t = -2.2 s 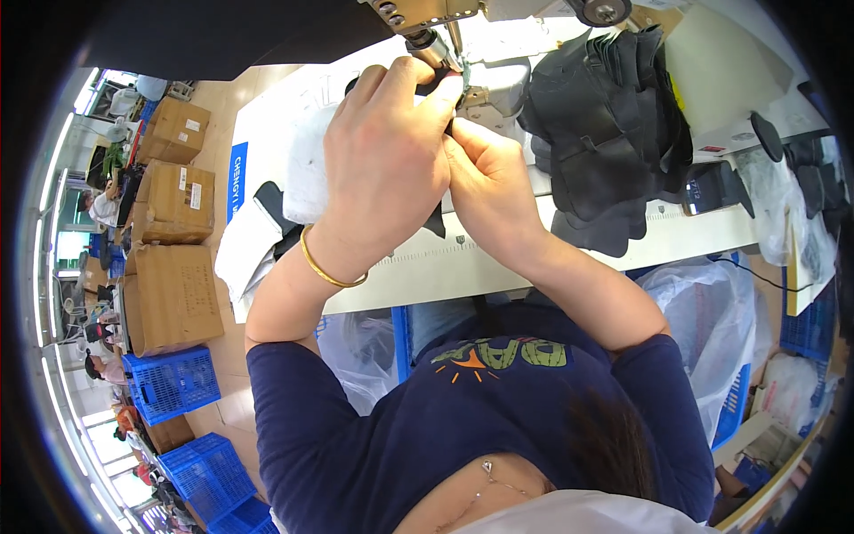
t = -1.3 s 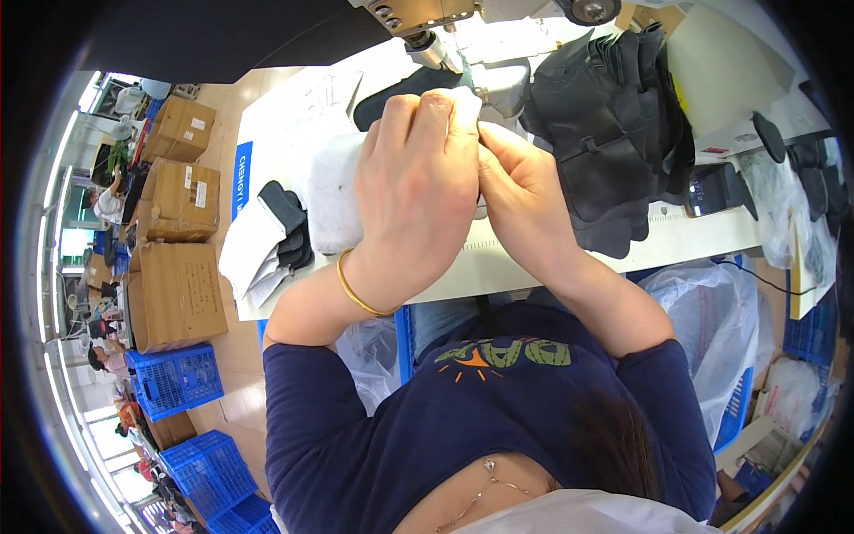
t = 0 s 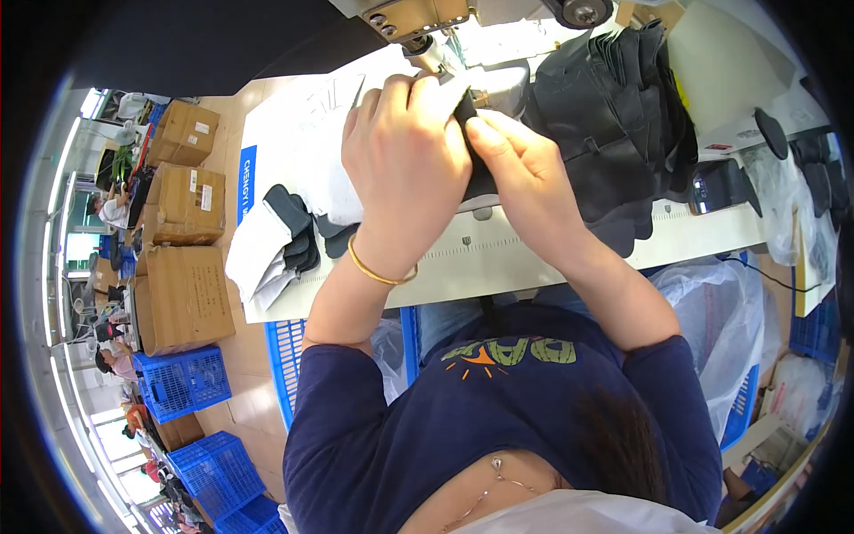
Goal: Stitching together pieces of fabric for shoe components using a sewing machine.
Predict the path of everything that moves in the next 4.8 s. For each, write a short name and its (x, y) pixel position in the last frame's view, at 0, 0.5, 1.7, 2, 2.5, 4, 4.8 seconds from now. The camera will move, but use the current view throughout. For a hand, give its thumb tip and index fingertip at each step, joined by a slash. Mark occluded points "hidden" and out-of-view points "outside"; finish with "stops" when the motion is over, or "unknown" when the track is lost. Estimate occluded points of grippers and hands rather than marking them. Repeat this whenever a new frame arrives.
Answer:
black shoe upper with white lining: (400, 154) (444, 236) (461, 236) (423, 225) (262, 233) (253, 235) (253, 235)
black leather shoe upper with strap: (603, 150) (603, 150) (603, 150) (603, 150) (597, 155) (615, 165) (514, 199)
white lining piece with dark green end: hidden (336, 172) (336, 172) (336, 172) (336, 172) (364, 166) (385, 183)
left hand: (437, 119)/(436, 86) (413, 234)/(413, 174) (443, 227)/(437, 190) (409, 227)/(391, 186) (262, 252)/(273, 223) (381, 182)/(356, 169) (424, 198)/(404, 163)
right hand: (471, 130)/(457, 133) (483, 201)/(491, 180) (503, 224)/(510, 188) (516, 203)/(524, 166) (600, 147)/(623, 109) (633, 157)/(645, 152) (507, 221)/(502, 208)

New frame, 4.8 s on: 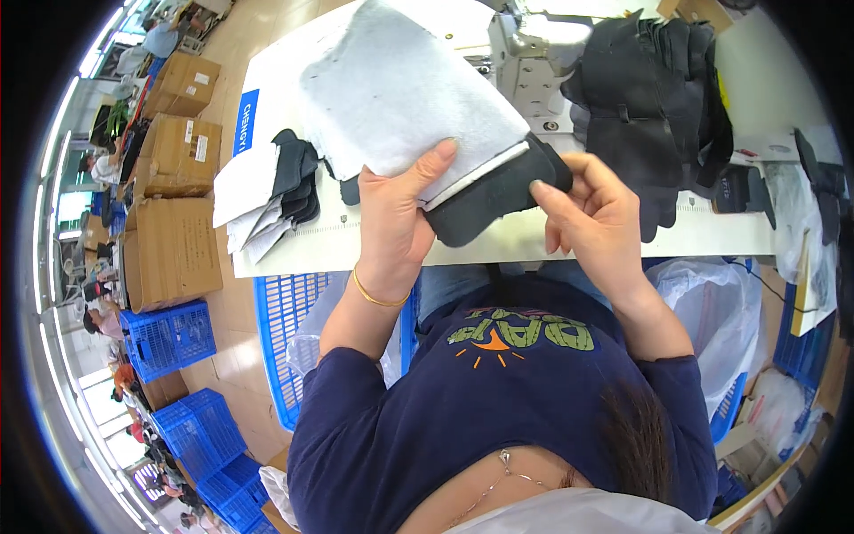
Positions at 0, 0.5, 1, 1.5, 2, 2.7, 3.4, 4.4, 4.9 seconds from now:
black leather shoe upper with strap: (551, 163) (514, 153) (472, 145) (429, 139) (440, 88) (434, 84) (441, 84) (438, 82) (444, 75)
white lining piece with dark green end: (420, 120) (447, 123) (432, 92) (451, 36) (460, 14) (456, 19) (466, 19) (459, 19) (467, 14)
left hand: (453, 148)/(431, 108) (435, 143)/(416, 99) (422, 114)/(399, 72) (418, 28)/(411, 10) outside outside outside outside outside
right hand: (542, 185)/(536, 170) (558, 187)/(538, 166) (554, 172)/(536, 168) (539, 93)/(521, 106) (541, 59)/(522, 78) (535, 56)/(516, 80) (541, 59)/(522, 82) (534, 59)/(518, 83) (526, 59)/(512, 86)

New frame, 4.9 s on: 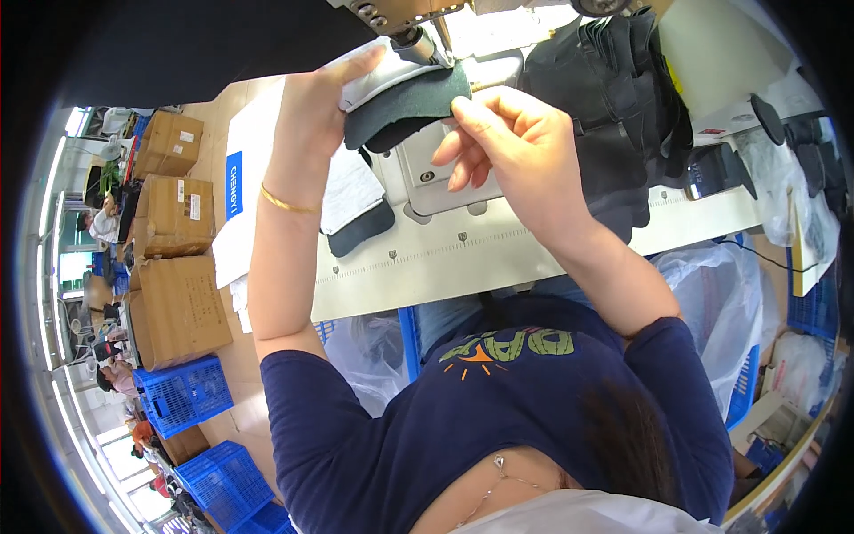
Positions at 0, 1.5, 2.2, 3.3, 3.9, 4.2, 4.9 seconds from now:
black leather shoe upper with strap: (394, 136) hidden hidden (444, 90) (443, 140) (443, 167) (467, 174)
white lining piece with dark green end: (398, 80) (426, 77) (446, 74) (449, 71) (453, 71) (451, 82) (458, 84)
left hand: (367, 46)/(371, 41) (431, 135)/(451, 99) (425, 112)/(442, 76) (425, 108)/(445, 72) (428, 111)/(443, 81) (424, 115)/(432, 96) (441, 106)/(451, 93)
right hand: (463, 105)/(455, 134) (452, 125)/(434, 129) (431, 128)/(419, 99) (421, 125)/(417, 129) (429, 128)/(421, 138) (442, 127)/(432, 141) (456, 126)/(446, 140)

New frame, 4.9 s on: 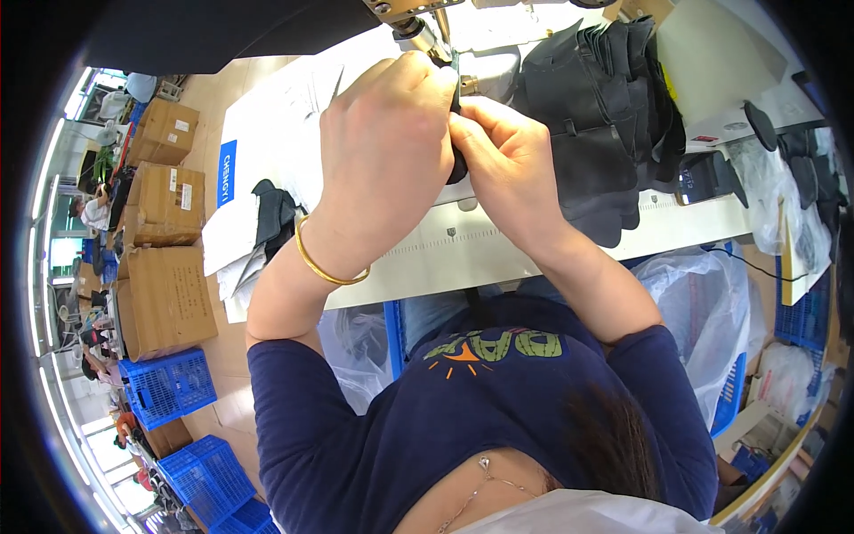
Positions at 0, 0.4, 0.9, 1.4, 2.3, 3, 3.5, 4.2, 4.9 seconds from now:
black leather shoe upper with strap: (458, 166) (481, 154) (471, 157) (468, 162) (463, 129) hidden hidden hidden hidden
white lining piece with dark green end: (454, 77) (456, 63) (419, 83) (416, 80) (424, 69) (413, 77) (408, 76) (395, 61) (368, 66)
left hand: (436, 98)/(446, 85) (448, 105)/(457, 91) (440, 144)/(464, 101) (446, 148)/(463, 106) (434, 122)/(457, 87) (435, 138)/(454, 102) (430, 134)/(448, 95) (420, 111)/(440, 71) (440, 104)/(450, 73)
right hand: (449, 118)/(438, 132) (468, 104)/(459, 116) (476, 127)/(461, 131) (478, 130)/(455, 119) (474, 110)/(444, 95) (460, 139)/(434, 117) (459, 139)/(426, 109) (438, 129)/(413, 91) (448, 125)/(416, 100)

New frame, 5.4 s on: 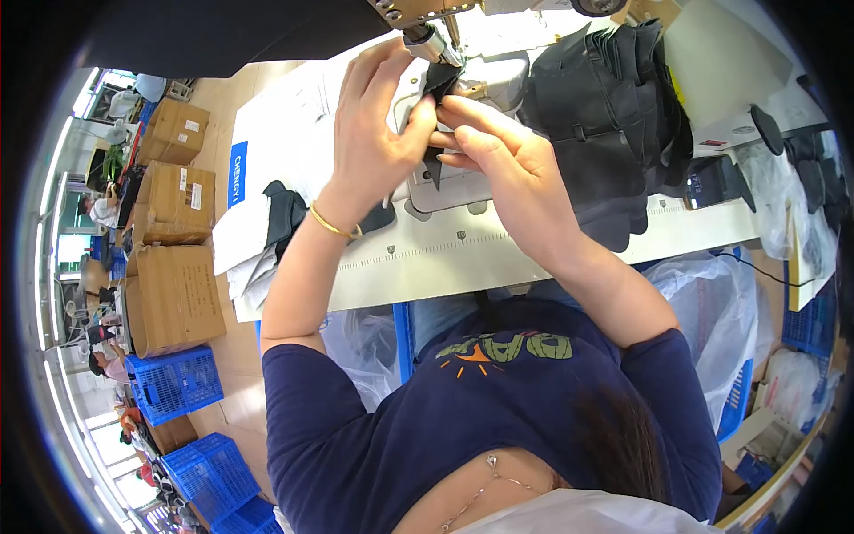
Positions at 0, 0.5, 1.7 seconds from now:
white lining piece with dark green end: (411, 93) (326, 123) (339, 149)
left hand: (405, 94)/(419, 56) (418, 120)/(450, 79) (458, 146)/(461, 95)
right hand: (467, 130)/(438, 104) (422, 155)/(410, 103) (475, 124)/(450, 117)

